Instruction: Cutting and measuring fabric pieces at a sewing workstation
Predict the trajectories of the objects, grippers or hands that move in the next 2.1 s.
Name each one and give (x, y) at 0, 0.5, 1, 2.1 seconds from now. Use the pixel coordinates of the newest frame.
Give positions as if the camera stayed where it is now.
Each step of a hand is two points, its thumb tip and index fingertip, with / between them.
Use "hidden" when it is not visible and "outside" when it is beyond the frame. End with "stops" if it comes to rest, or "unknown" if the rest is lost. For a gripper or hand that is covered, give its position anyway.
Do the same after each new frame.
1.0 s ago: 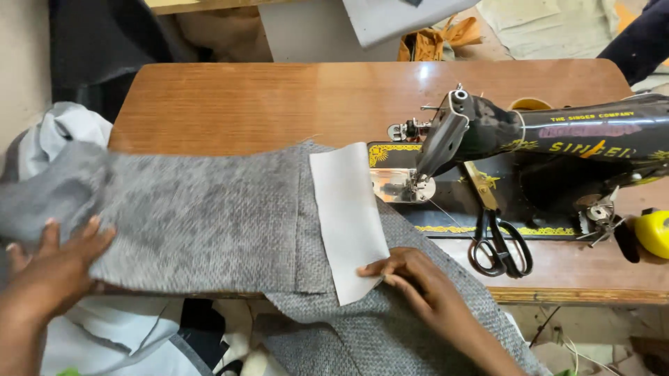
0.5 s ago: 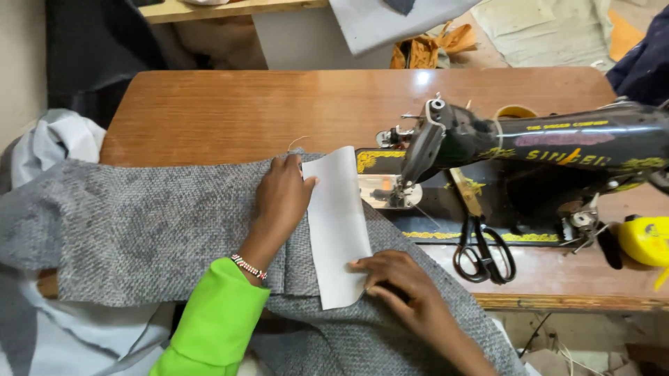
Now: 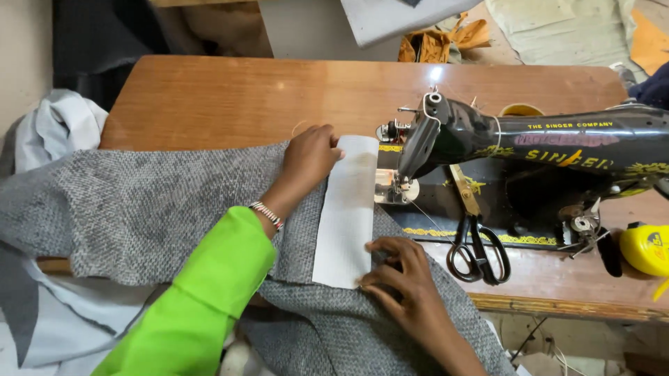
white fabric strip: (346, 212) (348, 216) (356, 216) (359, 218)
left hand: (341, 157)/(330, 151) (348, 167)/(353, 154) (384, 201)/(373, 163) (368, 189)/(374, 170)
right hand: (361, 289)/(361, 282) (364, 291)/(367, 285) (375, 289)/(375, 285) (376, 295)/(376, 292)

